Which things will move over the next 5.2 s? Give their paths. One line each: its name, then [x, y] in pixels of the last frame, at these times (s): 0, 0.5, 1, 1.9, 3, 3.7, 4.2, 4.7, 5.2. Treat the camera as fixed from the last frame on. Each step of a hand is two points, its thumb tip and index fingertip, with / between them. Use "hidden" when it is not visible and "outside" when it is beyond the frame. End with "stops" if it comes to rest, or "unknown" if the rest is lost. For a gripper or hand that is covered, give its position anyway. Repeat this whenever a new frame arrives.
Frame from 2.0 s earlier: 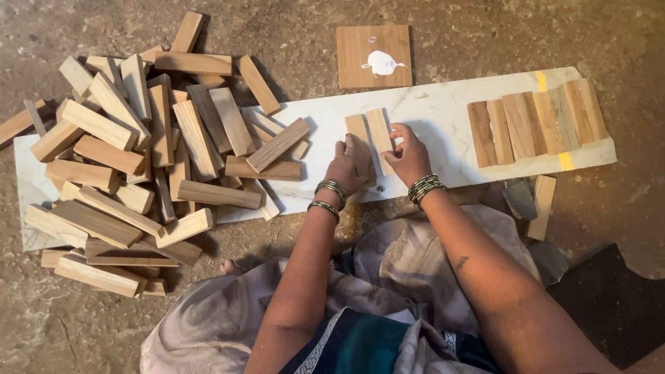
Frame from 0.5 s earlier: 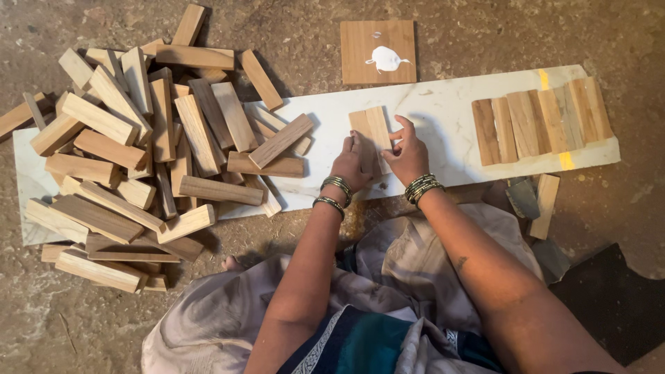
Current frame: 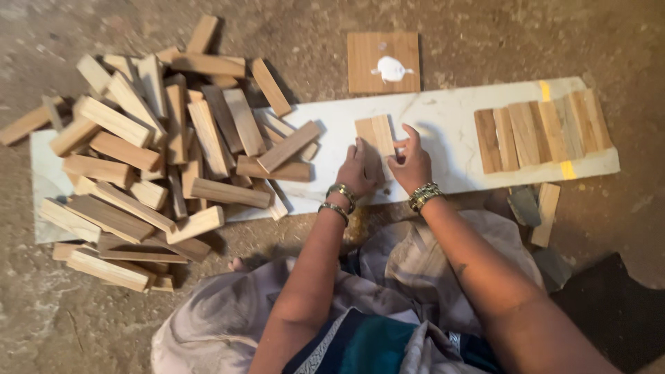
tan wooden block: [368, 152] [369, 149] [369, 151] [441, 143] [453, 141] stops
pale wooden block: [386, 146] [385, 146] [386, 147] [459, 142] [469, 139] stops
brown wooden block: [97, 169] [97, 169] [97, 169] [97, 169] [97, 169] hidden hidden [261, 131] [346, 152]
orange-brown wooden block: [125, 152] [125, 152] [125, 152] [125, 152] [125, 152] [125, 152] [119, 144] [330, 115] [376, 144]
left hand: [375, 183]/[356, 135] [355, 150]/[336, 124] [351, 150]/[330, 126] [346, 153]/[325, 126] [346, 147]/[329, 124] [164, 140]/[94, 130] [157, 169]/[138, 151] [302, 155]/[298, 145] [359, 184]/[339, 139]
right hand: [387, 158]/[405, 123] [371, 150]/[398, 108] [364, 154]/[393, 117] [430, 143]/[475, 106] [445, 139]/[433, 123] [368, 161]/[362, 153] [176, 154]/[157, 119] [350, 132]/[375, 107] [386, 149]/[400, 131]

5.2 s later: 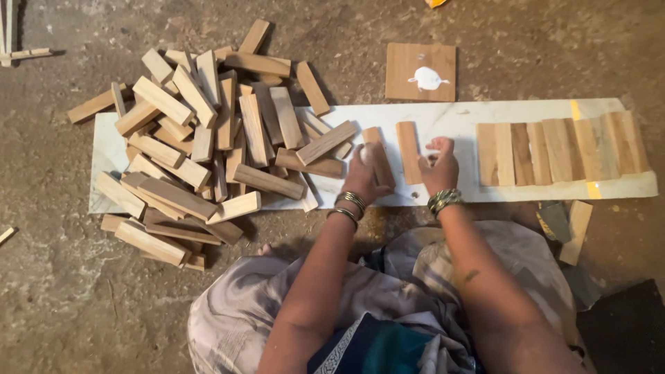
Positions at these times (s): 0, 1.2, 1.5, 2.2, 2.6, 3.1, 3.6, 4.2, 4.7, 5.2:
orange-brown wooden block: [409, 153] [401, 154] [401, 154] [401, 153] [403, 156] [430, 185] [411, 145] [401, 149] stops
right hand: [416, 159]/[431, 142] [403, 158]/[415, 142] [403, 158]/[416, 142] [407, 160]/[426, 138] [408, 142]/[402, 115] [437, 198]/[424, 174] [405, 153]/[424, 136] [404, 151]/[414, 138] stops

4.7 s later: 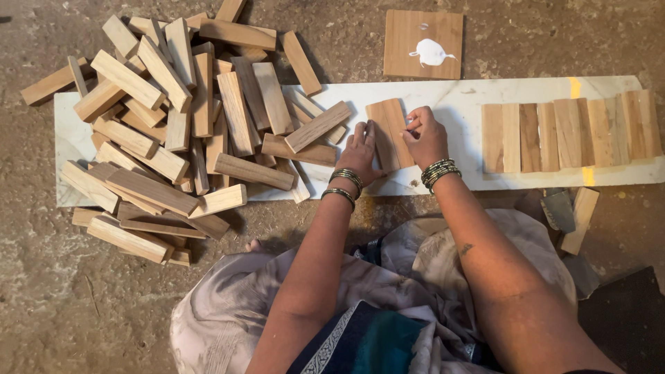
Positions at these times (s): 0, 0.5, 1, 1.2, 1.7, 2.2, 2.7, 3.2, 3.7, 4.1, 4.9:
brown wooden block: [382, 138] [381, 138] [382, 137] [373, 137] [364, 135] [369, 137] [380, 117] [387, 115] [387, 116] [388, 116] [377, 115]
orange-brown wooden block: [399, 133] [398, 132] [401, 130] [403, 132] [415, 125] stops
left hand: [382, 177]/[368, 120] [381, 177]/[368, 121] [387, 175]/[376, 120] [378, 174]/[367, 121] [371, 149]/[354, 130] [372, 139]/[361, 134] [372, 124]/[377, 122] [377, 121]/[384, 117] [377, 122]/[384, 116] [378, 121]/[387, 114] [369, 123]/[377, 117]
right hand: [401, 132]/[412, 119] [400, 132]/[410, 117] [393, 138]/[400, 104] [414, 138]/[422, 106] [424, 120]/[434, 89] [451, 60]/[448, 35] [408, 112]/[390, 85] [423, 102]/[391, 72] [421, 103]/[389, 70] [426, 115]/[394, 82] [451, 101]/[443, 89]

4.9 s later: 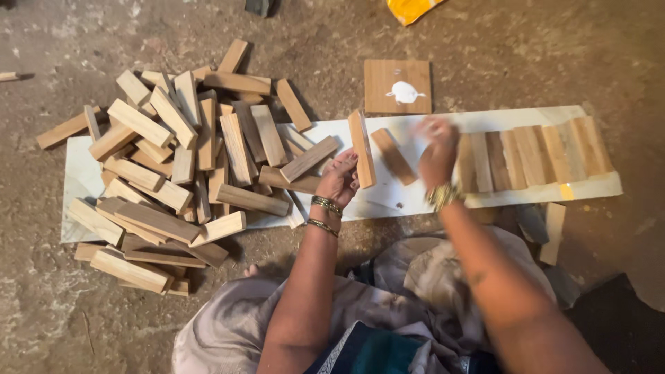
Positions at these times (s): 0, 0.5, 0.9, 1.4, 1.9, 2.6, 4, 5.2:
brown wooden block: [362, 149] [359, 147] [366, 144] [367, 143] [368, 143] [367, 142] [367, 167] [368, 168]
left hand: [355, 156]/[361, 151] [352, 153]/[357, 148] [358, 152]/[366, 146] [359, 151]/[365, 144] [360, 151]/[366, 145] [359, 150]/[365, 144] [370, 168]/[353, 149] [366, 175]/[352, 147]
right hand: [426, 134]/[417, 124] [429, 109]/[414, 85] [408, 137]/[391, 113] [412, 173]/[381, 154] [411, 193]/[378, 169] [414, 199]/[383, 174] [392, 179]/[399, 145] [389, 181]/[390, 161]

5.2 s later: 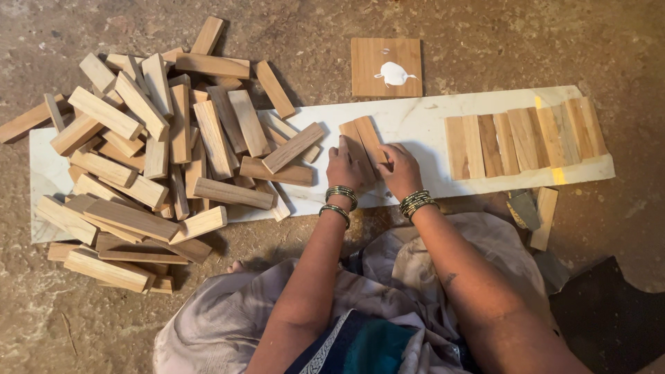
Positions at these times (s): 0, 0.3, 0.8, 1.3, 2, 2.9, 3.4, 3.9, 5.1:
brown wooden block: [357, 154] [357, 153] [357, 153] [359, 153] [359, 154] [358, 153] [355, 153] [354, 154] [409, 131]
orange-brown wooden block: [374, 146] [374, 146] [373, 146] [374, 147] [373, 149] [373, 148] [371, 149] [370, 149] [426, 129]
left hand: [356, 161]/[340, 132] [356, 161]/[341, 132] [356, 162]/[341, 132] [358, 161]/[343, 131] [367, 197]/[342, 129] [368, 198]/[340, 130] [357, 168]/[346, 146] [358, 170]/[349, 146] [329, 153]/[319, 130]
right hand: [379, 167]/[380, 146] [380, 167]/[380, 147] [380, 166]/[379, 147] [384, 165]/[385, 144] [368, 136]/[371, 104] [369, 139]/[379, 104] [381, 140]/[387, 117] [383, 145]/[388, 120] [403, 139]/[437, 112]

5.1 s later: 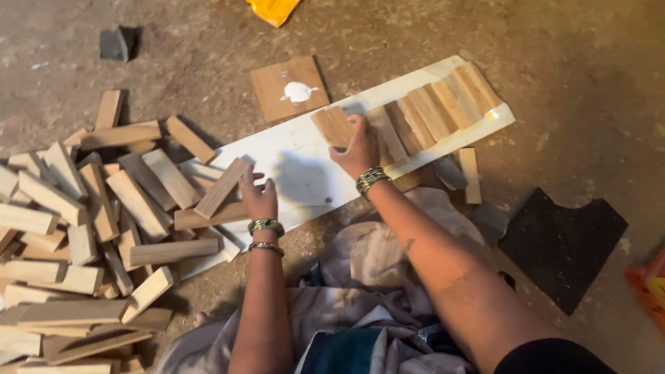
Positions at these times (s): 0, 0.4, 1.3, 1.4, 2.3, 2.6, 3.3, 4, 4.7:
brown wooden block: [331, 135] [414, 122] [503, 162] [501, 159] [503, 165] [503, 159] [346, 170] [320, 179] [319, 179]
orange-brown wooden block: [345, 129] [428, 116] [515, 156] [514, 154] [516, 159] [514, 153] [348, 155] [317, 163] [315, 165]
left hand: [269, 178]/[253, 160] [260, 181]/[243, 164] [244, 205]/[227, 183] [244, 205]/[228, 184] [241, 205]/[225, 185] [242, 206]/[225, 185] [263, 192]/[255, 176] [300, 211]/[276, 169] [307, 207]/[282, 170]
right hand: [329, 144]/[349, 111] [415, 145]/[442, 119] [501, 170]/[532, 151] [500, 168]/[532, 148] [529, 159]/[565, 148] [498, 170]/[522, 140] [354, 180]/[348, 146] [358, 148]/[353, 119] [346, 153]/[346, 130]

